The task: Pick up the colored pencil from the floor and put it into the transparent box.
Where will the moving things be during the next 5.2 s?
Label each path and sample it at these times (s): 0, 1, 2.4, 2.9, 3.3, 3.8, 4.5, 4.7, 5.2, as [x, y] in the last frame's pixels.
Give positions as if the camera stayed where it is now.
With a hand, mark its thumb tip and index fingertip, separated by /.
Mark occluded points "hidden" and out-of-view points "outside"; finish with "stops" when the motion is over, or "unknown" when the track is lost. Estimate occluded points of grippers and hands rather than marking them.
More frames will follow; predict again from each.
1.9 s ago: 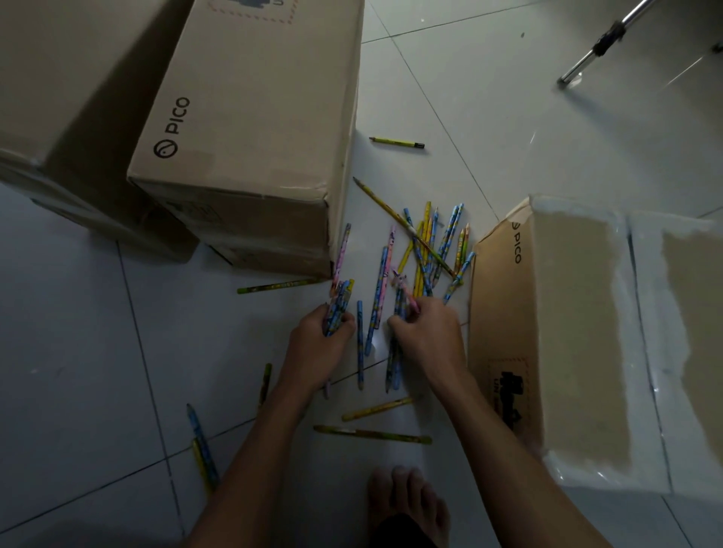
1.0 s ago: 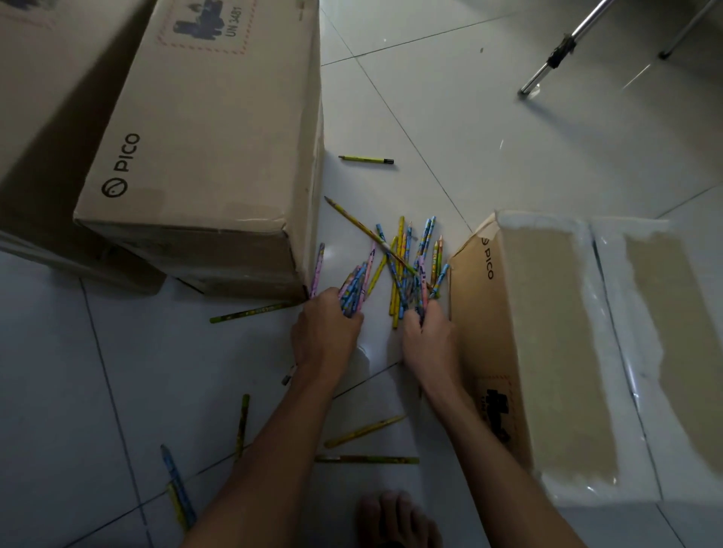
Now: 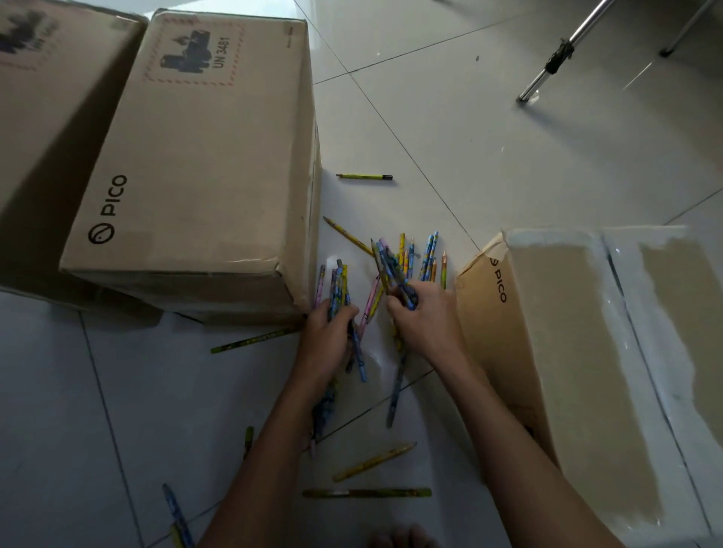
large bunch of colored pencils: [336, 325] [357, 366] [323, 348] [323, 351] [322, 354] [315, 361] [319, 368] [334, 369] [356, 352]
left hand: [353, 306]/[359, 318] [371, 338]/[386, 326] [347, 326]/[344, 321] [344, 330]/[343, 334] [342, 334]/[342, 334] [338, 349]/[336, 345] [340, 353]/[341, 358] [351, 356]/[345, 355] [368, 358]/[341, 327]
right hand: [391, 294]/[397, 311] [378, 330]/[377, 342] [388, 309]/[392, 310] [392, 309]/[405, 304] [393, 335]/[408, 334] [383, 351]/[397, 352] [389, 359]/[400, 367] [389, 360]/[398, 377] [401, 328]/[415, 320]

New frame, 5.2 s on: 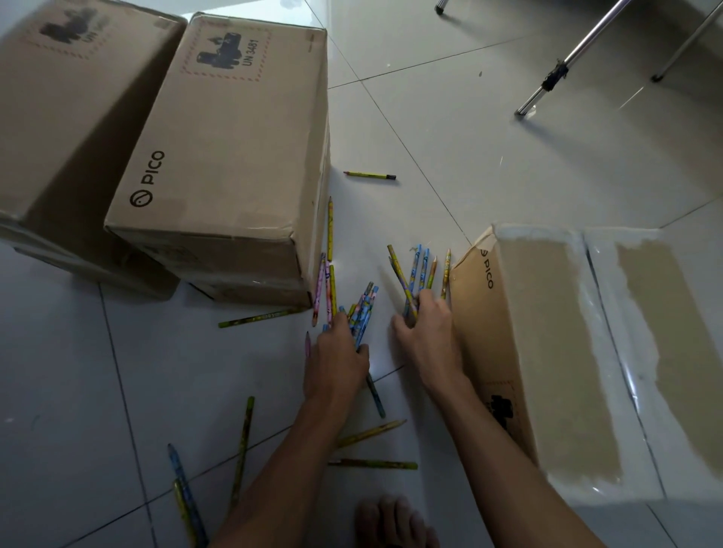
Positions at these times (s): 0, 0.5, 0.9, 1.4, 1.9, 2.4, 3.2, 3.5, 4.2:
large bunch of colored pencils: [354, 333] [335, 343] [329, 346] [331, 365] [331, 375] [330, 379] [271, 390] [237, 405] [226, 407]
left hand: [365, 339]/[341, 310] [353, 332]/[348, 339] [355, 328]/[349, 342] [347, 341]/[345, 356] [345, 343]/[345, 353] [358, 339]/[351, 361] [300, 364]/[290, 381] [265, 372]/[256, 388] [253, 366]/[252, 379]
right hand: [397, 314]/[411, 308] [397, 334]/[408, 325] [385, 315]/[398, 318] [378, 345]/[389, 340] [363, 350]/[372, 366] [351, 364]/[350, 357] [350, 329]/[352, 332] [324, 337]/[333, 340] [285, 369]/[302, 377]

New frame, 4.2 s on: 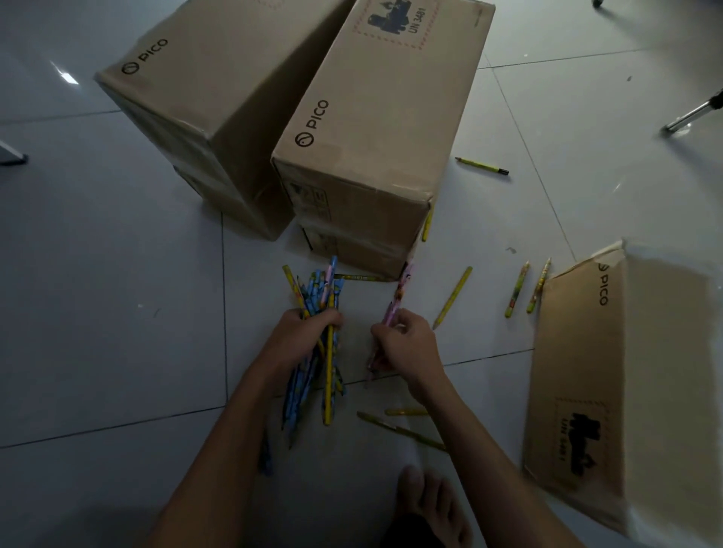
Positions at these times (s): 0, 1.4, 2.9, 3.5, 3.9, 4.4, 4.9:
large bunch of colored pencils: [313, 345] [217, 409] [31, 240] hidden hidden hidden hidden
left hand: [342, 316]/[339, 327] [260, 386]/[229, 400] [104, 190]/[107, 200] unknown
right hand: [371, 327]/[382, 340] [272, 363]/[290, 383] outside/[7, 218] unknown

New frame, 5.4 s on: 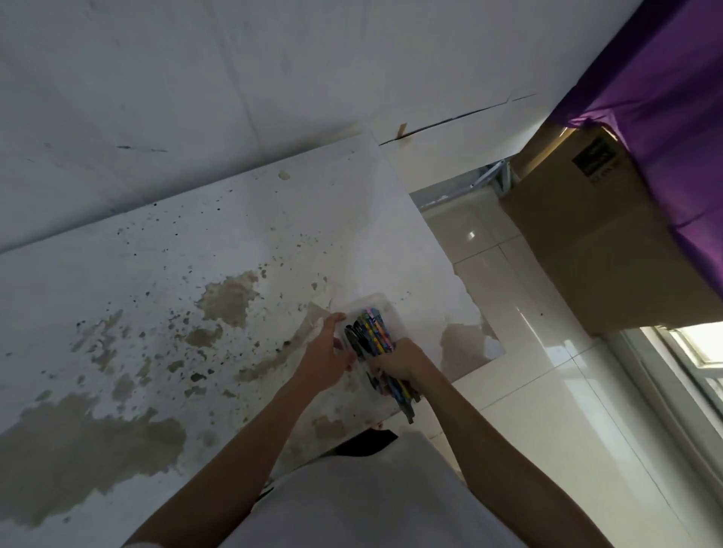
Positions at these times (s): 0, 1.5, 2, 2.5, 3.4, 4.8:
transparent plastic box: [373, 345] [373, 345] [373, 345] [373, 345] [377, 360] [376, 353]
left hand: [352, 353]/[345, 318] [351, 341]/[338, 316] [373, 375]/[363, 364] [368, 368]/[375, 376] [375, 382]/[370, 355] [396, 390]/[404, 351]
right hand: [367, 367]/[384, 364] [368, 367]/[384, 360] [386, 354]/[395, 354] [367, 359]/[377, 352] [389, 344]/[392, 337] [428, 359]/[432, 350]

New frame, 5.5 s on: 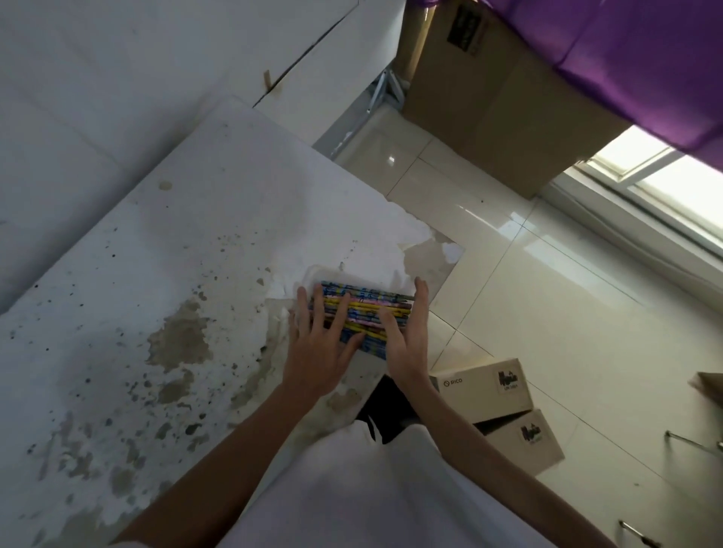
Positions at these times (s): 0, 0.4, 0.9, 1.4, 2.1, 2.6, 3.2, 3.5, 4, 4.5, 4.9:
blue patterned pencil: hidden hidden hidden hidden hidden hidden hidden hidden [390, 471] [396, 462] [407, 471]
small bunch of blue and pink pencils: hidden hidden hidden hidden hidden [457, 513] [457, 513] [457, 513] [442, 488] stops
left hand: [361, 333]/[342, 298] [369, 344]/[345, 303] [384, 350]/[368, 291] [381, 346]/[368, 291] [470, 427]/[483, 422] outside outside [443, 547]/outside [393, 476]/[391, 467] [393, 471]/[396, 461] [411, 481]/[409, 471]
right hand: [384, 303]/[418, 276] [376, 308]/[416, 281] [388, 316]/[414, 291] [390, 321]/[416, 294] [509, 461]/[508, 451] outside outside outside [432, 482]/[430, 481] [436, 476]/[434, 476] [435, 480]/[449, 484]

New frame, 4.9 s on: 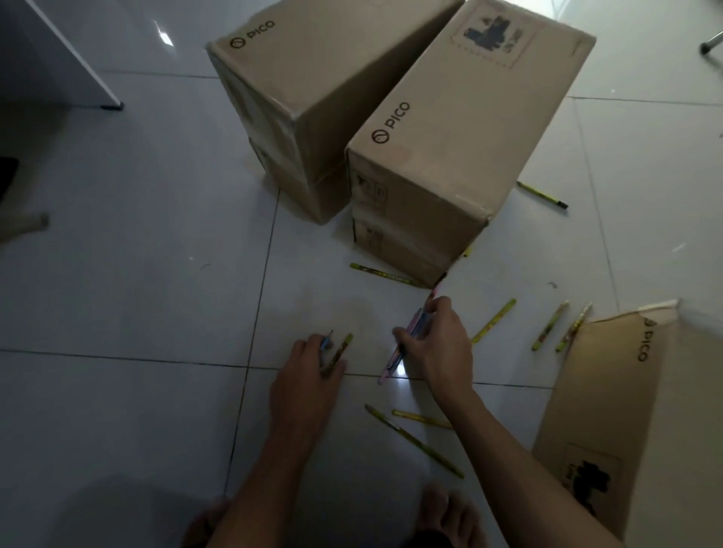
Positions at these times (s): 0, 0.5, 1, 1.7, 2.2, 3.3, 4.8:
blue patterned pencil: [325, 345] [364, 313] [386, 282] [440, 323] [469, 309] [406, 327] [385, 391]
yellow-green patterned pencil: [338, 354] [375, 307] [401, 272] [457, 314] [488, 305] [422, 332] [397, 404]
yellow-green patterned pencil: [386, 275] [386, 275] [381, 274] [433, 337] [459, 321] [404, 334] [386, 396]
small bunch of blue and pink pencils: [410, 337] [436, 327] [507, 303] [544, 323] [581, 325] [501, 330] [439, 378]
yellow pencil: [494, 321] [494, 321] [499, 310] hidden hidden [495, 325] [434, 380]
short yellow patterned pencil: [573, 328] [573, 328] [573, 328] [573, 328] [585, 320] [465, 346] [427, 369]
left hand: [345, 359]/[332, 344] [368, 316]/[362, 319] [395, 282]/[392, 263] [446, 322]/[432, 324] [469, 317]/[464, 325] [417, 332]/[408, 347] [391, 426]/[379, 406]
right hand: [394, 327]/[427, 315] [436, 338]/[446, 341] [482, 310]/[499, 310] [538, 322]/[532, 339] [572, 336]/[586, 330] [494, 335]/[507, 347] [431, 390]/[446, 398]

